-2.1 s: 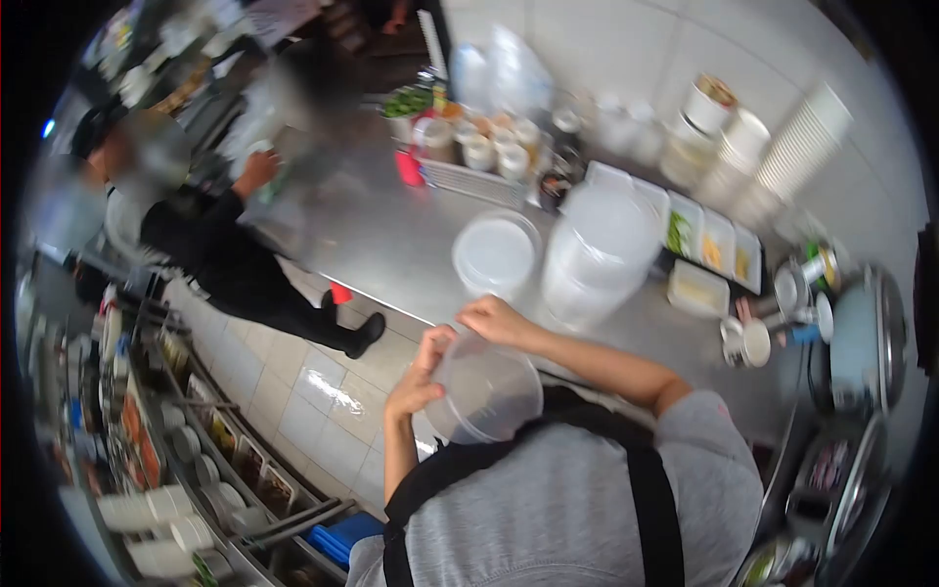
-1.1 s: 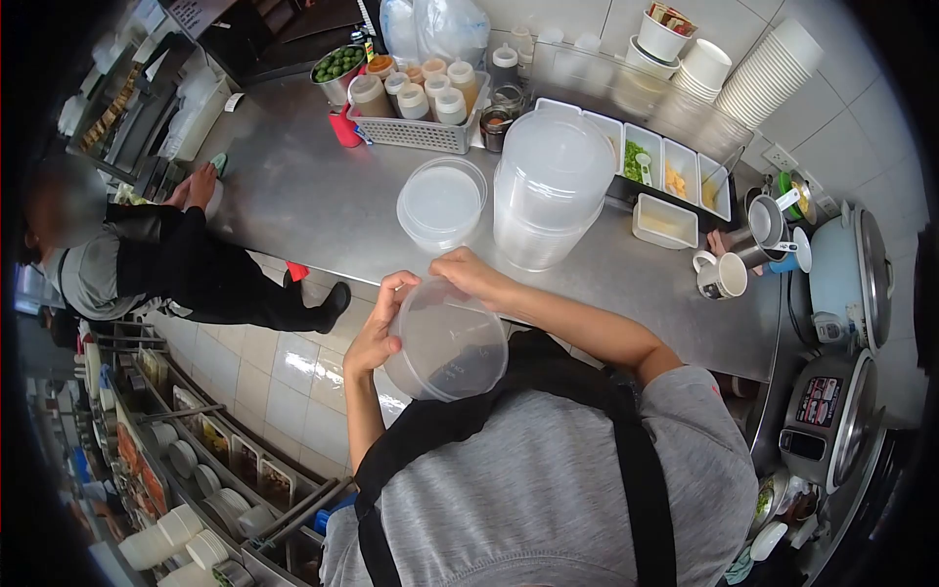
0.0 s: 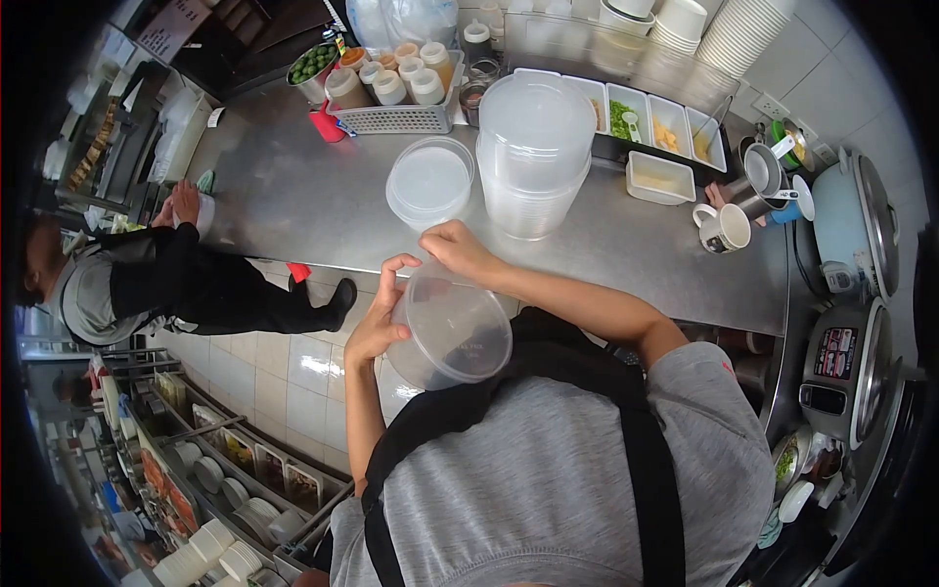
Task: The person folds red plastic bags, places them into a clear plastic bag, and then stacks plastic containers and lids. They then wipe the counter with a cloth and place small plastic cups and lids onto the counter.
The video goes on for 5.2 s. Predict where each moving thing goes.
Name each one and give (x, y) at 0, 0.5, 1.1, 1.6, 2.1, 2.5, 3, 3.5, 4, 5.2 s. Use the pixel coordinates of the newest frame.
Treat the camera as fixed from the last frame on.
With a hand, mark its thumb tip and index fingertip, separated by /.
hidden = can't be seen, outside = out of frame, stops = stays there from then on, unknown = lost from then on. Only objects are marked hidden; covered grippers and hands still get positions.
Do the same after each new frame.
clear round plastic container: (448, 329) (449, 324) (446, 328) (448, 321) (441, 310) (436, 320) (437, 320) (437, 317) (439, 318) (413, 312)
clear round plastic lid: (459, 320) (466, 307) (462, 316) (467, 305) (464, 296) (460, 307) (463, 301) (469, 294) (475, 304) (483, 258)
left hand: (410, 337)/(415, 261) (417, 321)/(421, 257) (411, 313)/(419, 256) (427, 305)/(422, 254) (431, 308)/(412, 250) (408, 295)/(417, 252) (423, 295)/(420, 253) (427, 309)/(412, 251) (408, 341)/(408, 287) (412, 351)/(357, 298)
right hand: (425, 246)/(445, 259) (452, 253)/(457, 266) (436, 257)/(438, 274) (447, 257)/(438, 272) (438, 230)/(435, 249) (422, 247)/(422, 266) (426, 250)/(417, 265) (437, 243)/(437, 258) (446, 246)/(449, 264) (425, 240)/(445, 258)

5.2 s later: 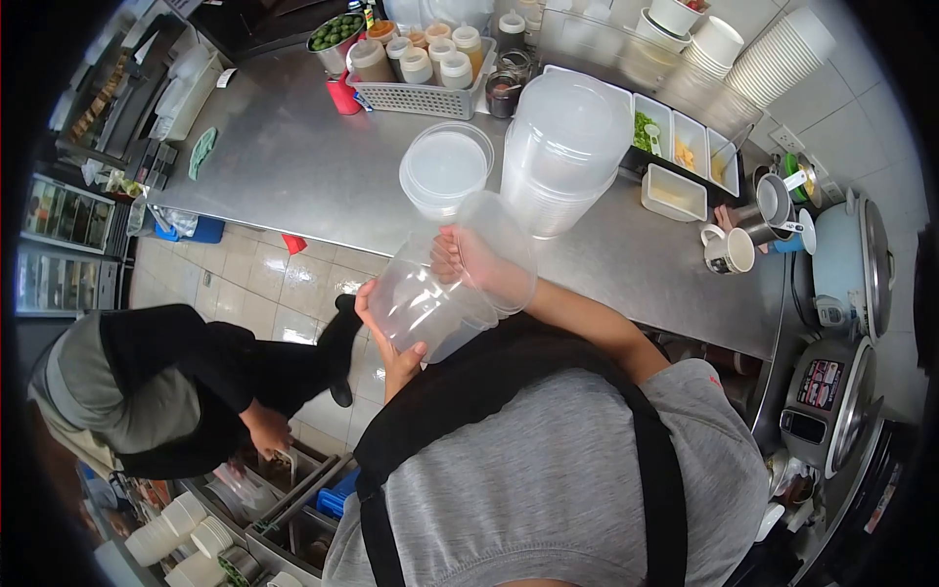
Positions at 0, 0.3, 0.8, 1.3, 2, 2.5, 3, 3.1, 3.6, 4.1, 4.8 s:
clear round plastic container: (425, 301) (394, 292) (303, 286) (408, 124) hidden hidden hidden hidden hidden hidden hidden
clear round plastic lid: (496, 252) (467, 223) (394, 143) (449, 168) hidden hidden hidden hidden hidden hidden hidden
tall stack of clear plastic containers: (563, 154) (563, 154) (563, 154) (563, 154) (563, 129) (609, 199) (672, 204) (722, 201) (855, 136) (794, 129) (778, 135)
left hand: (424, 342)/(365, 280) (387, 343)/(326, 285) (281, 332)/(271, 291) (403, 196)/(343, 59) (516, 139)/(504, 79) (548, 187)/(563, 202) (598, 204)/(595, 203) (638, 194)/(626, 180) (817, 109)/(816, 127) (770, 112)/(782, 125) (560, 166)/(541, 150)
right hand: (438, 226)/(457, 247) (421, 183)/(434, 222) (422, 67)/(442, 104) (431, 234)/(433, 208) (563, 158)/(568, 65) (645, 224)/(680, 134) (754, 219)/(777, 155) (798, 241)/(824, 176) unknown

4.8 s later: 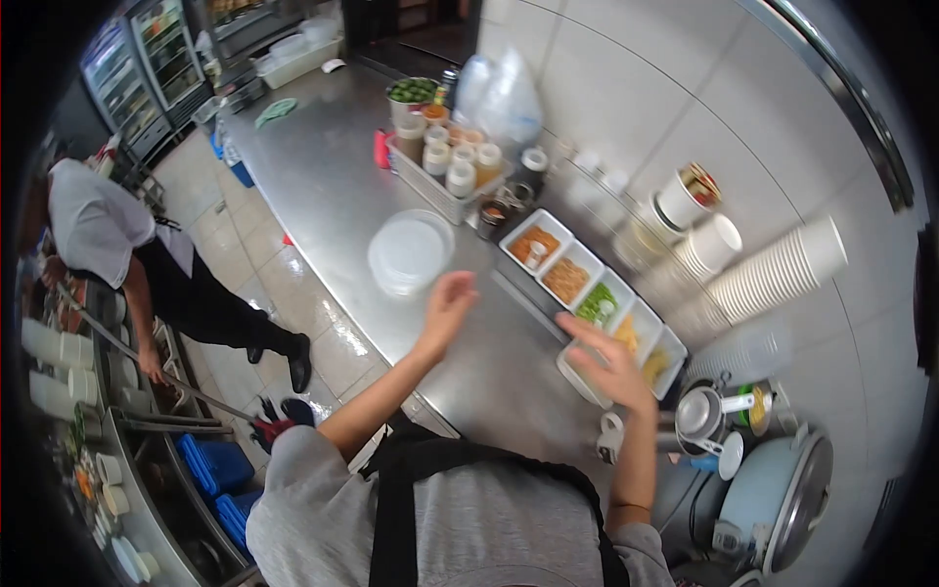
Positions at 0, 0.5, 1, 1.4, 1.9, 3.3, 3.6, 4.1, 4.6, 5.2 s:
stack of translucent round lids: (411, 252) (385, 263) (339, 277) (364, 277) (353, 270) (307, 118) (307, 117) (290, 106) stops
short stack of clear round lids: hidden (288, 48) (288, 48) (288, 48) (288, 48) (288, 48) (288, 48) (289, 48) (281, 42) (268, 66)
left hand: (475, 297)/(470, 277) (353, 255)/(351, 255) (327, 284)/(305, 261) (344, 295)/(336, 262) (331, 279)/(320, 251) (124, 94)/(128, 82) (181, 80)/(188, 72) (269, 54)/(279, 43) (264, 45)/(269, 35) (247, 68)/(253, 54)
right hand: (578, 347)/(578, 314) (400, 246)/(416, 230) (352, 277)/(364, 241) (383, 289)/(386, 254) (363, 270)/(374, 245) (303, 111)/(318, 113) (302, 110)/(316, 112) (287, 98)/(296, 91) (268, 74)/(279, 64) (269, 58)/(274, 63)

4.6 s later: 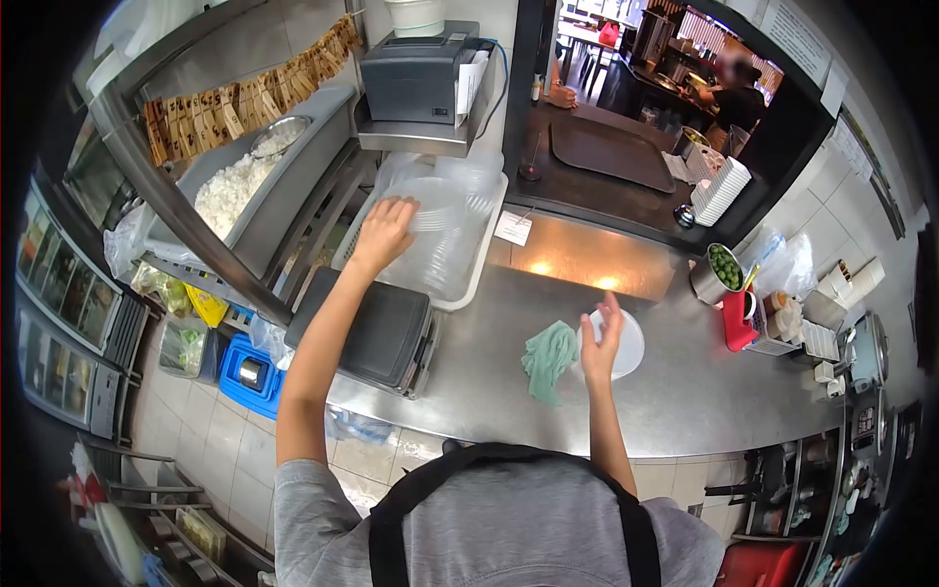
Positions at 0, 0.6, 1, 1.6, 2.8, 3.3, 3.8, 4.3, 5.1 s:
short stack of clear round lids: (424, 208) (472, 283) (497, 278) (574, 283) (563, 290) (565, 262) (520, 184) (479, 170) hidden
left hand: (405, 231)/(417, 203) (467, 317)/(478, 279) (476, 282)/(460, 232) (440, 151)/(434, 135) (469, 176)/(498, 155) (482, 211)/(492, 181) (473, 202)/(483, 171) (437, 173)/(439, 148) (437, 134)/(420, 121)
right hand: (582, 319)/(608, 295) (516, 273)/(492, 274) (522, 285)/(520, 271) (597, 297)/(597, 281) (592, 302)/(586, 288) (591, 273)/(597, 258) (525, 185)/(558, 154) (472, 179)/(487, 145) (474, 129)/(479, 140)

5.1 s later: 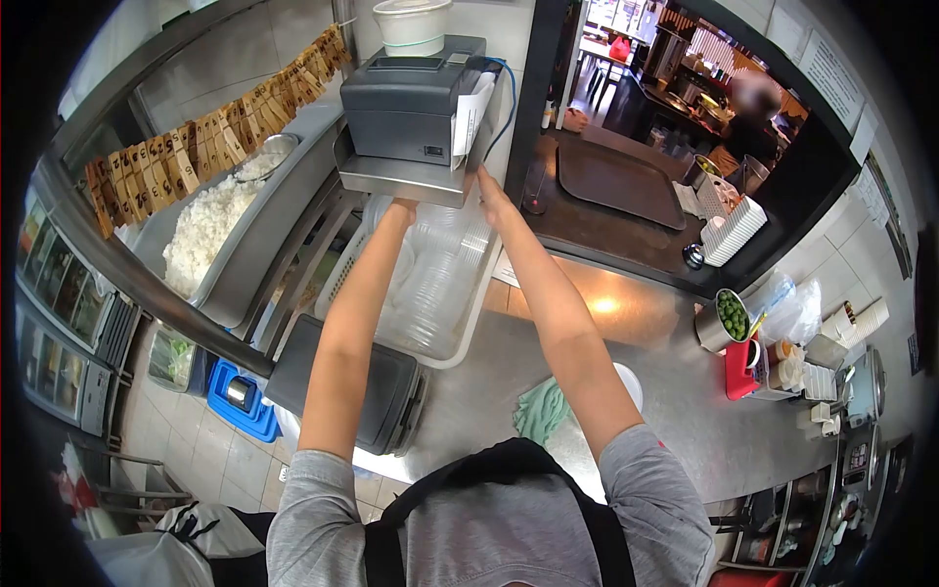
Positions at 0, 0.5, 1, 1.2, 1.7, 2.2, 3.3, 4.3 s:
left hand: (433, 167)/(415, 150) (428, 184)/(410, 174) (382, 288)/(396, 244) (376, 269)/(386, 238) (365, 234)/(372, 225) (392, 260)/(399, 227) (378, 333)/(385, 322) (416, 277)/(423, 256)
right hand: (475, 163)/(481, 172) (466, 177)/(489, 167) (474, 171)/(490, 161) (436, 230)/(444, 216) (427, 287)/(424, 252) (425, 286)/(427, 253) (408, 308)/(402, 290) (417, 257)/(436, 264)

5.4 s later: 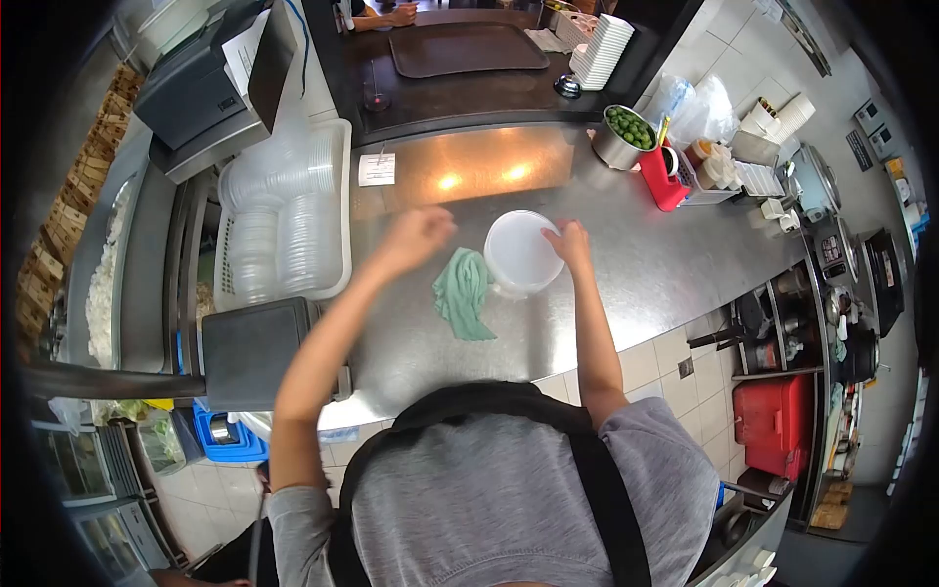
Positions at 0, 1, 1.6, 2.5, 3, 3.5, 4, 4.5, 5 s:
clear round plastic lid: hidden (521, 243) (526, 214) (354, 140) (444, 135) (371, 149) (336, 142) (317, 150) hidden
left hand: (446, 228)/(441, 221) (365, 180)/(370, 184) (225, 192)/(215, 194) (237, 166)/(241, 149) (278, 129)/(274, 114) (326, 194)/(313, 205) (319, 195)/(309, 204) (306, 196)/(305, 199) (315, 197)/(307, 205)
right hand: (545, 225)/(559, 221) (545, 234)/(545, 228) (559, 216)/(558, 208) (392, 139)/(368, 141) (479, 140)/(462, 138) (413, 150)/(394, 146) (354, 125)/(337, 126) (341, 150)/(322, 117) (395, 144)/(399, 105)

